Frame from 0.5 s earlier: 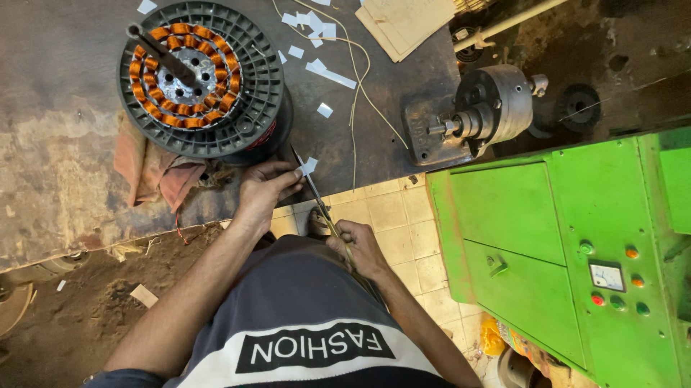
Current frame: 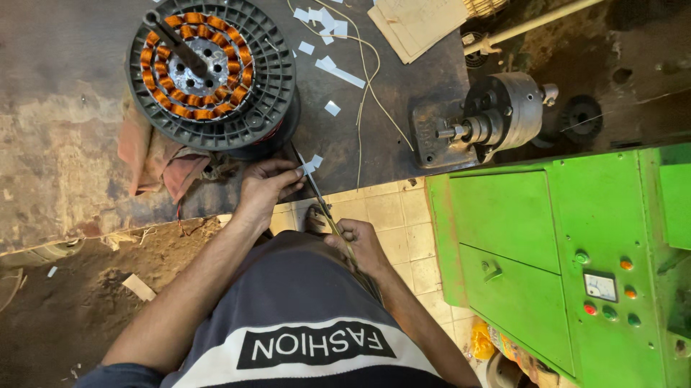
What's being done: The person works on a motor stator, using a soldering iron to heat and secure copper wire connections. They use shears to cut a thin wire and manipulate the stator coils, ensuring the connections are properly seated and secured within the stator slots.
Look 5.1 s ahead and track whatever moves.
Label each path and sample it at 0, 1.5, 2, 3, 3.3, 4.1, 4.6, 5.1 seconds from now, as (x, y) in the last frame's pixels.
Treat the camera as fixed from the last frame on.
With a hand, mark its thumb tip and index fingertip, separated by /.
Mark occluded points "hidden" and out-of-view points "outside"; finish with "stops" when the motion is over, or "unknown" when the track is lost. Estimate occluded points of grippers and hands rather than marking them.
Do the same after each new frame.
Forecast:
brass-handled shears: (326, 211) (213, 179) stops
small white insulation paper piece: (308, 168) (235, 196) (209, 199) (219, 191) (224, 172) (206, 134) (212, 133) (212, 131)
small white insulation paper piece: (316, 161) (305, 172) (305, 172) (305, 172) (305, 172) (305, 172) hidden hidden
left hand: (296, 172)/(297, 168) (225, 198)/(229, 194) (199, 198)/(210, 193) (187, 199)/(190, 192) (194, 184)/(189, 170) (192, 161)/(192, 148) (197, 158)/(191, 145) (193, 153)/(189, 137)
right hand: (326, 238)/(338, 246) (243, 197)/(241, 191) (213, 207)/(212, 199) (243, 192)/(238, 179) (258, 166)/(251, 160) (226, 128)/(222, 120) (233, 137)/(229, 123) (234, 129)/(231, 122)

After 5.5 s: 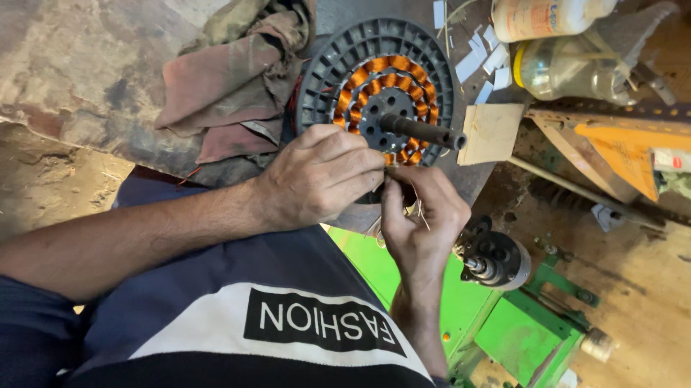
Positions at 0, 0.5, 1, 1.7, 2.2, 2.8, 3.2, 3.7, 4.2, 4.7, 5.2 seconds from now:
small white insulation paper piece: (388, 171) (388, 170) (416, 163) hidden hidden hidden hidden hidden hidden hidden hidden
small white insulation paper piece: hidden hidden hidden hidden hidden hidden hidden (390, 204) (397, 183) (395, 180) (392, 177)
left hand: (364, 185)/(376, 171) (362, 182)/(377, 166) (361, 179)/(378, 167) (370, 176)/(380, 168) (372, 173)/(380, 165) (372, 172)/(382, 161) (373, 175)/(380, 167) (375, 183)/(390, 166) (370, 189)/(381, 170) (372, 175)/(383, 163) (369, 171)/(380, 162)
right hand: (394, 178)/(395, 167) (392, 179)/(399, 169) (424, 172)/(428, 166) (416, 167)/(418, 158) (410, 168)/(414, 145) (411, 158)/(417, 153) (346, 231)/(361, 203) (386, 217)/(394, 207) (404, 191)/(426, 185) (400, 173)/(420, 147) (393, 186)/(398, 182)

